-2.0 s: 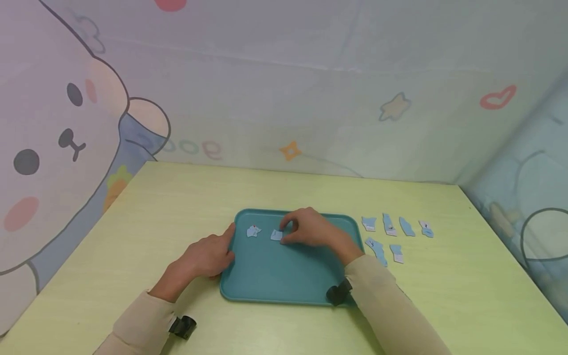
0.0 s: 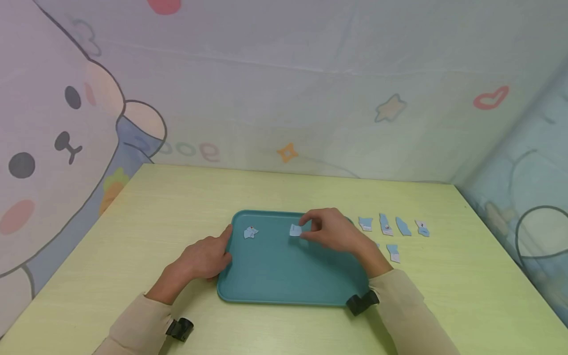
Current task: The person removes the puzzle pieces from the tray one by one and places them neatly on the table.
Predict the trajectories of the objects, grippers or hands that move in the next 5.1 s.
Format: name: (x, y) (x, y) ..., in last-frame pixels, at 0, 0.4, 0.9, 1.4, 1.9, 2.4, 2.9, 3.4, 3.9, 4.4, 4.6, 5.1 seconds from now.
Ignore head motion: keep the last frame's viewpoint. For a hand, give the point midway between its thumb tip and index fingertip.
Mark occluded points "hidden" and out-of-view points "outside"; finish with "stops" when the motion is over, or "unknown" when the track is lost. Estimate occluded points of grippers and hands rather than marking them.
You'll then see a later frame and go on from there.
light blue squarish puzzle piece: (296, 231) (306, 231) (320, 228) (342, 228) (365, 232) (386, 235) (397, 239) (405, 241) (411, 245) (411, 247) stops
right hand: (298, 229) (307, 230) (320, 226) (341, 227) (363, 231) (382, 233) (392, 236) (399, 237) (406, 241) (406, 243) (405, 244) (399, 229)

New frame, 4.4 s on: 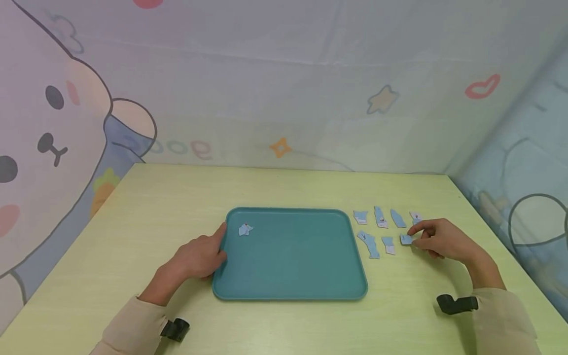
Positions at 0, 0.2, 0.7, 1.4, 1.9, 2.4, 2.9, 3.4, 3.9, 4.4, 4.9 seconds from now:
right hand: (401, 236) (401, 236) (394, 222) (378, 216) (358, 212) (337, 211) (318, 212) (297, 214) (284, 215) (273, 217) (263, 219)

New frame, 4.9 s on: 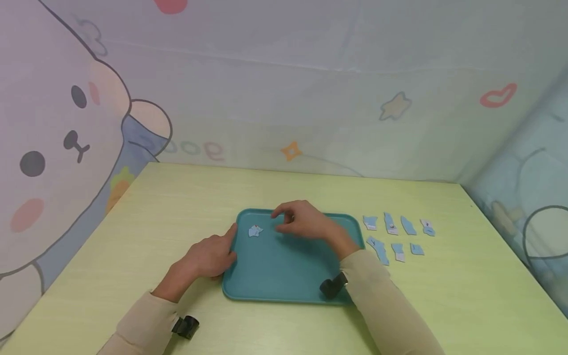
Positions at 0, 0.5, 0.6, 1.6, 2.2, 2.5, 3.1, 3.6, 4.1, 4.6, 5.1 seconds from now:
light blue jagged puzzle piece: (255, 232) (255, 232) (255, 232) (255, 233) (257, 227) (261, 225) (274, 222) (289, 224) (302, 225) (312, 226) (326, 227)
right hand: (273, 221) (267, 226) (265, 226) (259, 226) (262, 224) (265, 223) (278, 222) (292, 224) (304, 224) (313, 224) (326, 226)

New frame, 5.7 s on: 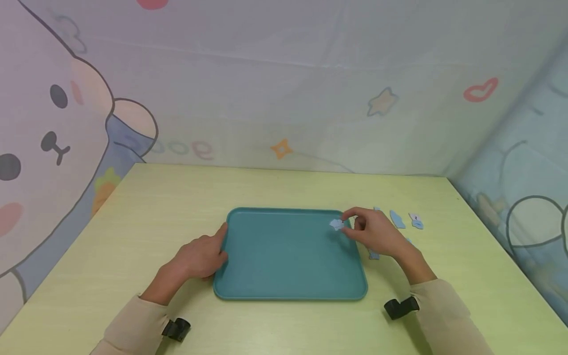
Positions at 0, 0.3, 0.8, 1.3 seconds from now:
light blue jagged puzzle piece: (336, 225) (346, 224) (360, 224) hidden
right hand: (337, 224) (346, 223) (358, 224) unknown

